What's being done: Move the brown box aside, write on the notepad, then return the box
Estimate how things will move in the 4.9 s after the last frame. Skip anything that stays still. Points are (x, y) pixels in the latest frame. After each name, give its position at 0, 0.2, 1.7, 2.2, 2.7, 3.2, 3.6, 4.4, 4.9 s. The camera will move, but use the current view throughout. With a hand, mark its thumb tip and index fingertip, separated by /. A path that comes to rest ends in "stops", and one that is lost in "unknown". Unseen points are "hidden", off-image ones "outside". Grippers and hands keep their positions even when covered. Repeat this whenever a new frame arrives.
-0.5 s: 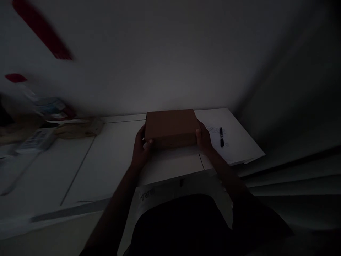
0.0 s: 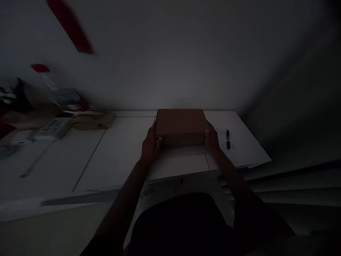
brown cardboard box: (182, 127) (182, 127) (82, 149) (89, 148) (169, 130) stops
black pen: (228, 139) (228, 139) (228, 139) (228, 139) (228, 139) (228, 139) (229, 140) (230, 141) (231, 131)
left hand: (162, 137)/(155, 121) (162, 137)/(155, 121) (67, 165)/(50, 149) (73, 166)/(56, 152) (76, 163)/(46, 149) (151, 150)/(164, 136) (204, 156)/(215, 154) (224, 162)/(229, 161) (224, 163)/(229, 162)
right hand: (206, 130)/(203, 120) (206, 129)/(203, 120) (126, 134)/(127, 122) unknown

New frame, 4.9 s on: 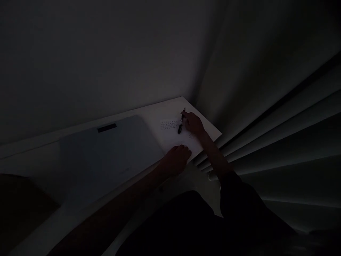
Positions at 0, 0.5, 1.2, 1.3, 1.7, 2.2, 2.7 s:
black pen: (182, 123) (197, 119) (194, 121) (194, 120) (194, 120) (190, 125) (184, 129)
right hand: (185, 119)/(181, 113) (186, 116)/(187, 121) (183, 120)/(186, 124) (183, 120)/(186, 124) (183, 120)/(186, 124) (185, 118)/(185, 116) (184, 124)/(179, 122)

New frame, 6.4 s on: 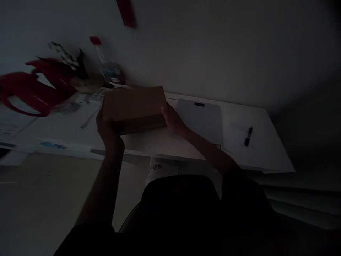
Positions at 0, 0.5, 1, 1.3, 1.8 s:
brown cardboard box: (135, 110) (162, 100) (192, 105) (202, 111) (202, 113)
left hand: (108, 118)/(103, 108) (138, 104)/(134, 94) (172, 104)/(170, 95) (184, 110)/(183, 101) (185, 111)/(184, 102)
right hand: (162, 105)/(157, 100) (192, 100)/(185, 96) (222, 107)/(213, 103) (231, 115)/(224, 109) (232, 116)/(223, 111)

